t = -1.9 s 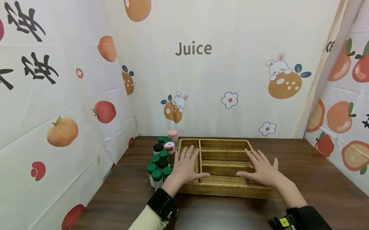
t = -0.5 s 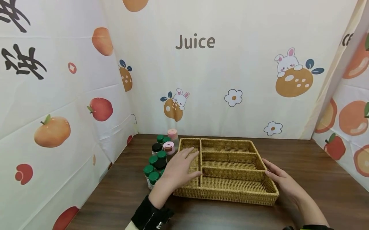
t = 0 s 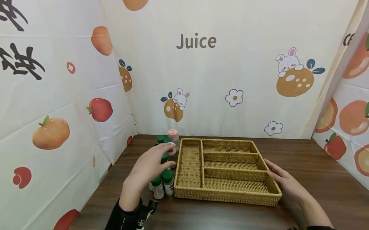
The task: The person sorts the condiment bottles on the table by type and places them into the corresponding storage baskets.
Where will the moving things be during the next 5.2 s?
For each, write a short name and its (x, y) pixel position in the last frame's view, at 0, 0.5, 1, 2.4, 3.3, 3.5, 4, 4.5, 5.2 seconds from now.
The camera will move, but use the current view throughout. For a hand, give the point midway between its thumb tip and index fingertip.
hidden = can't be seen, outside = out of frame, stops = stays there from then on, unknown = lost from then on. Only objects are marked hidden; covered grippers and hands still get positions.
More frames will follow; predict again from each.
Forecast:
black-capped glass spice jar: (163, 168) (163, 168) (163, 168) (166, 168) (178, 149) (183, 148) (190, 144) (193, 146) (197, 146)
left hand: (175, 155) (161, 153) (158, 168) (166, 164) (180, 141) (186, 140) (193, 135) (195, 139) (198, 139)

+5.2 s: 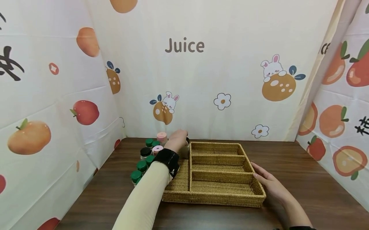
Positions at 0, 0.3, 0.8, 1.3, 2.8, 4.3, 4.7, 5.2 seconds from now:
black-capped glass spice jar: (146, 153) (146, 153) (146, 153) (146, 153) (143, 149) (174, 148) (181, 156) (184, 160)
left hand: (186, 142) (178, 135) (159, 133) (148, 140) (143, 142) (175, 142) (183, 150) (186, 155)

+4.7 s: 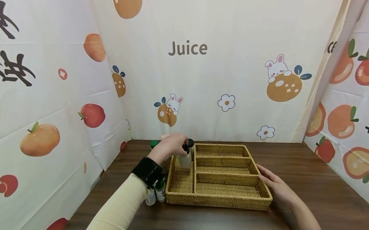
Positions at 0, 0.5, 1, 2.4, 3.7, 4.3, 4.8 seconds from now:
green-capped spice bottle: (161, 191) (161, 191) (161, 191) (161, 191) (161, 186) (162, 174) (173, 164)
left hand: (186, 152) (190, 157) (191, 154) (168, 164) (162, 181) (164, 169) (175, 159)

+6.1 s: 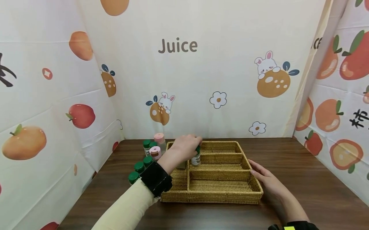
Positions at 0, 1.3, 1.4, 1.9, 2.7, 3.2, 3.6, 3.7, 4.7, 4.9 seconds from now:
left hand: (199, 151) (195, 151) (193, 151) (183, 144) (149, 147) (135, 151) (131, 172) (130, 173) (132, 173) (129, 169)

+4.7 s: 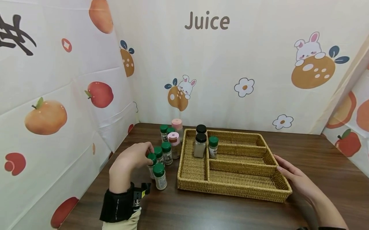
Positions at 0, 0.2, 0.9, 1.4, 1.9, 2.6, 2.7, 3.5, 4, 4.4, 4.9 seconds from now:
green-capped spice bottle: (152, 166) (150, 161) (156, 148) (171, 150) (187, 154) (211, 148) (212, 147) (216, 148) (218, 150) (218, 152) (216, 152)
left hand: (151, 160) (149, 156) (154, 139) (171, 142) (188, 147) (212, 141) (213, 140) (221, 141) (221, 145) (219, 147) (215, 150)

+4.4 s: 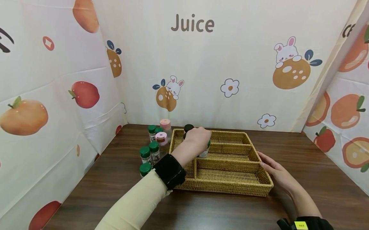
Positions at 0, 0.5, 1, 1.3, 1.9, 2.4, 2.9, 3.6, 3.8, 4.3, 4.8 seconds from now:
green-capped spice bottle: (146, 157) (146, 157) (146, 157) (146, 157) (146, 157) (146, 157) (146, 157) (146, 157) (148, 156) (153, 152) (164, 147)
left hand: (205, 145) (202, 149) (202, 145) (185, 138) (153, 145) (142, 151) (144, 154) (146, 153) (146, 152) (152, 146) (164, 140)

